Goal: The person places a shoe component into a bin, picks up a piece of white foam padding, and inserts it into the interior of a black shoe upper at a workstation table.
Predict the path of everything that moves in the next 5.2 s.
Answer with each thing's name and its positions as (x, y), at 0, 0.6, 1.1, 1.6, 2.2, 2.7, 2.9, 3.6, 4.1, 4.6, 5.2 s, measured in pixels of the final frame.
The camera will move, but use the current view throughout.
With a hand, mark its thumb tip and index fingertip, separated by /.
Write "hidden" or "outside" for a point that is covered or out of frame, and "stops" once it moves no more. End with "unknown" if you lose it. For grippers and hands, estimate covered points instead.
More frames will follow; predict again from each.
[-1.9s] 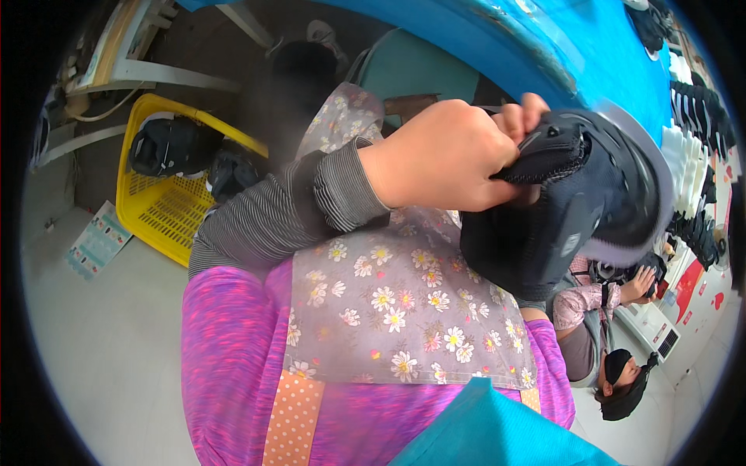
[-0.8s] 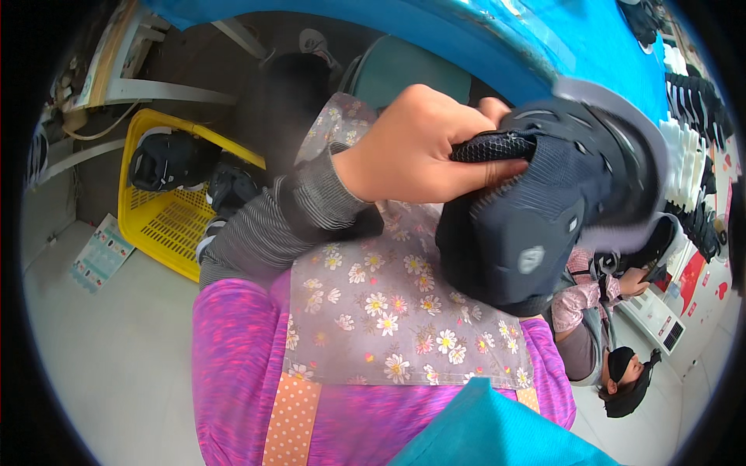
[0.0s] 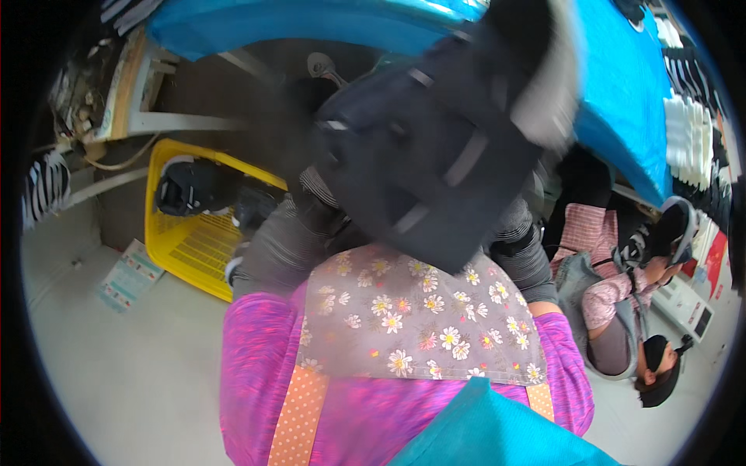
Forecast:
black shoe upper with padded collar: (443, 146) (379, 42) (427, 45) (475, 68) (361, 81) (219, 211) (238, 233) (248, 223) (250, 217) (248, 233) (250, 212)
left hand: (391, 98)/(410, 89) (365, 80)/(408, 79) (296, 91)/(359, 66) (400, 124)/(379, 60) (321, 178)/(274, 111) (231, 260)/(211, 247) (252, 255)/(231, 257) (272, 241)/(248, 262) (269, 222)/(233, 247) (264, 249)/(231, 261) (274, 222)/(248, 242)
right hand: (483, 103)/(465, 121) (515, 72)/(498, 75) (454, 97)/(436, 80) (437, 132)/(426, 102) (390, 137)/(387, 120) (348, 201)/(333, 168) (361, 197)/(350, 174) (377, 203)/(371, 181) (381, 208)/(377, 187) (396, 203)/(390, 179) (391, 206)/(388, 183)

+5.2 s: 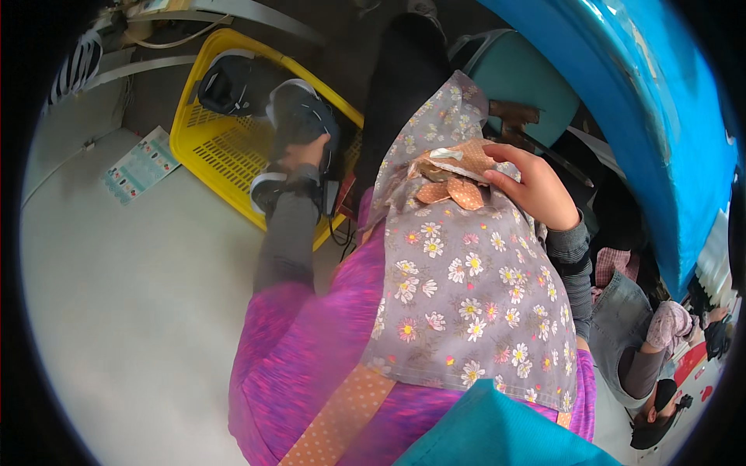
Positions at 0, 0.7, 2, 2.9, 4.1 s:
left hand: (325, 136)/(287, 150) (320, 127)/(274, 139) (503, 19)/outside outside unknown
right hand: (489, 174)/(489, 149) (480, 178)/(482, 154) (661, 92)/(652, 75) unknown

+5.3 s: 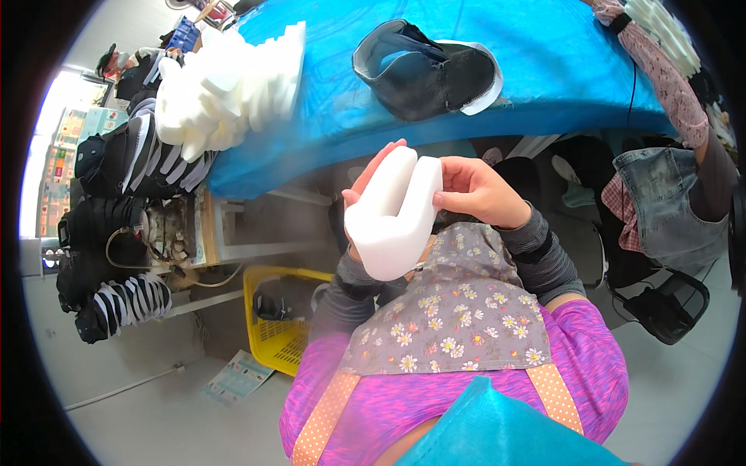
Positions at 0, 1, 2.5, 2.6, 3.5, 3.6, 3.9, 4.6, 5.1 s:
white foam padding strip: (390, 221) (421, 219) (395, 144) (339, 133) (414, 72) (412, 68) (366, 60) (303, 85) (328, 89)
black shoe upper with gray lining: (427, 73) (427, 73) (409, 79) (415, 88) (410, 123) (408, 120) (383, 103) (386, 93) (397, 82)
left hand: (330, 188)/(395, 147) (385, 203)/(416, 160) (353, 106)/(340, 89) (354, 113)/(349, 96) (347, 105)/(345, 88) (341, 103)/(340, 86) (308, 74)/(307, 67) (287, 98)/(282, 86) (320, 104)/(327, 100)
right hand: (432, 197)/(422, 188) (436, 193)/(427, 173) (439, 137)/(424, 104) (383, 128)/(375, 101) (442, 86)/(449, 63) (442, 85)/(449, 61) (399, 72)/(413, 52) (362, 38)/(349, 39) outside

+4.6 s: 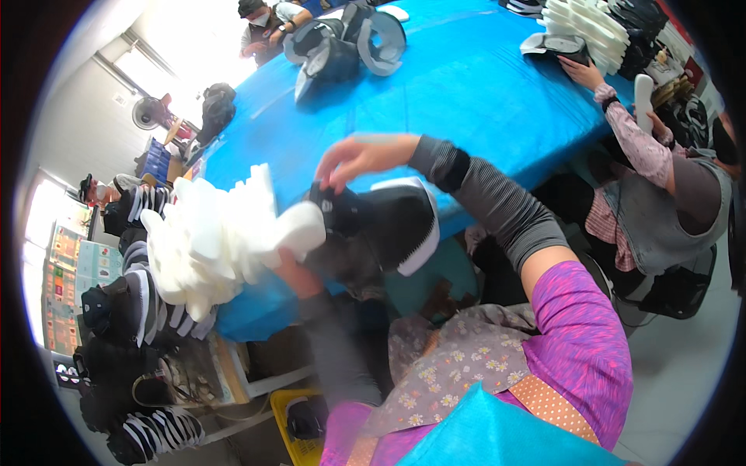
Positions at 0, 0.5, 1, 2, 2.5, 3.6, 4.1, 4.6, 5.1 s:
white foam padding strip: (291, 233) (320, 253) (324, 246) (339, 241) (346, 238) (308, 210) (369, 282) (426, 256) (455, 195)
black shoe upper with gray lining: (381, 43) (382, 42) (441, 37) (536, 98) stops
black shoe upper with gray lining: (326, 68) (326, 68) (326, 68) (336, 62) (308, 83) (325, 150) stops
left hand: (280, 249)/(271, 231) (313, 256)/(317, 244) (315, 261)/(295, 237) (332, 251)/(314, 233) (340, 251)/(323, 232) (303, 225)/(285, 214) (353, 313)/(325, 270) (307, 294)/(305, 274) (339, 270)/(320, 257)
right hand: (334, 181)/(322, 181) (372, 83)/(375, 75) (485, 29)/(476, 29) (328, 93)/(326, 89) (304, 70)/(301, 72) (480, 184)/(451, 190) (438, 315)/(422, 233) (463, 256)/(455, 228) (495, 210)/(474, 186)

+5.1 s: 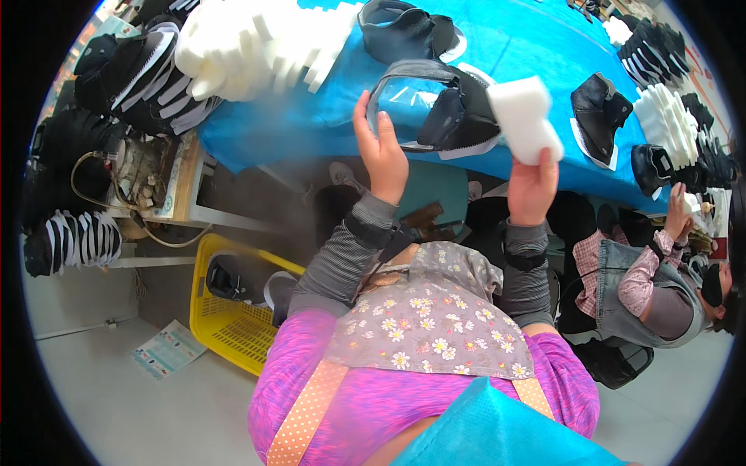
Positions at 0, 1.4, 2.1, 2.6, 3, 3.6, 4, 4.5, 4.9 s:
white foam padding strip: (525, 119) (465, 116) (445, 132) (440, 131) (431, 127) (433, 123) (433, 122) (441, 123) (440, 122)
black shoe upper with gray lining: (436, 110) (454, 153) (455, 119) (452, 118) (455, 118) (468, 118) (473, 123) stops
left hand: (384, 114)/(369, 95) (415, 99)/(414, 72) (410, 123)/(406, 92) (413, 127)/(407, 94) (427, 118)/(418, 81) (418, 93)/(422, 71) (421, 94)/(434, 83) (438, 105)/(469, 84) (433, 102)/(453, 95)
right hand: (551, 150)/(540, 125) (501, 144)/(516, 110) (457, 159)/(469, 137) (452, 159)/(465, 137) (453, 158)/(457, 132) (449, 158)/(464, 132) (453, 150)/(461, 137) (454, 146)/(462, 142) (451, 142)/(465, 137)

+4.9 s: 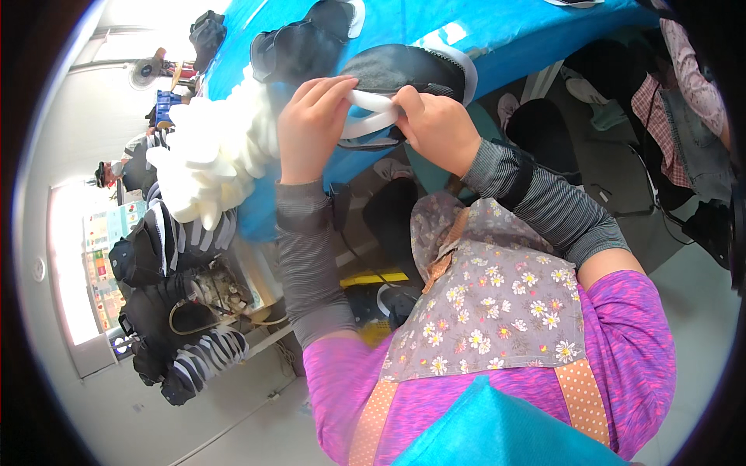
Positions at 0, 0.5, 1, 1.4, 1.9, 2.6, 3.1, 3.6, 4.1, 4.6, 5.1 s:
white foam padding strip: (368, 113) (377, 108) (351, 98) (339, 86) (339, 78) (334, 80) (337, 79) (332, 78) (333, 79) (329, 79) (306, 155)
black shoe upper with gray lining: (403, 82) (405, 79) (387, 94) (382, 114) (388, 109) (394, 108) (399, 105) (398, 99) (391, 115) (400, 101) (428, 139)
left hand: (348, 102)/(354, 81) (362, 100)/(374, 78) (341, 142)/(339, 111) (331, 118)/(329, 96) (333, 114)/(329, 94) (344, 116)/(333, 80) (349, 112)/(341, 97) (359, 107)/(338, 90) (358, 101)/(339, 89) (359, 111)/(344, 95) (418, 203)/(381, 198)
right hand: (398, 117)/(402, 105) (395, 115)/(402, 103) (389, 112)/(393, 93) (372, 98)/(363, 82) (370, 69)/(364, 64) (370, 89)/(368, 80) (380, 96)/(370, 85) (362, 107)/(327, 78) (395, 92)/(367, 46) (433, 75)/(414, 43) (450, 75)/(430, 88)

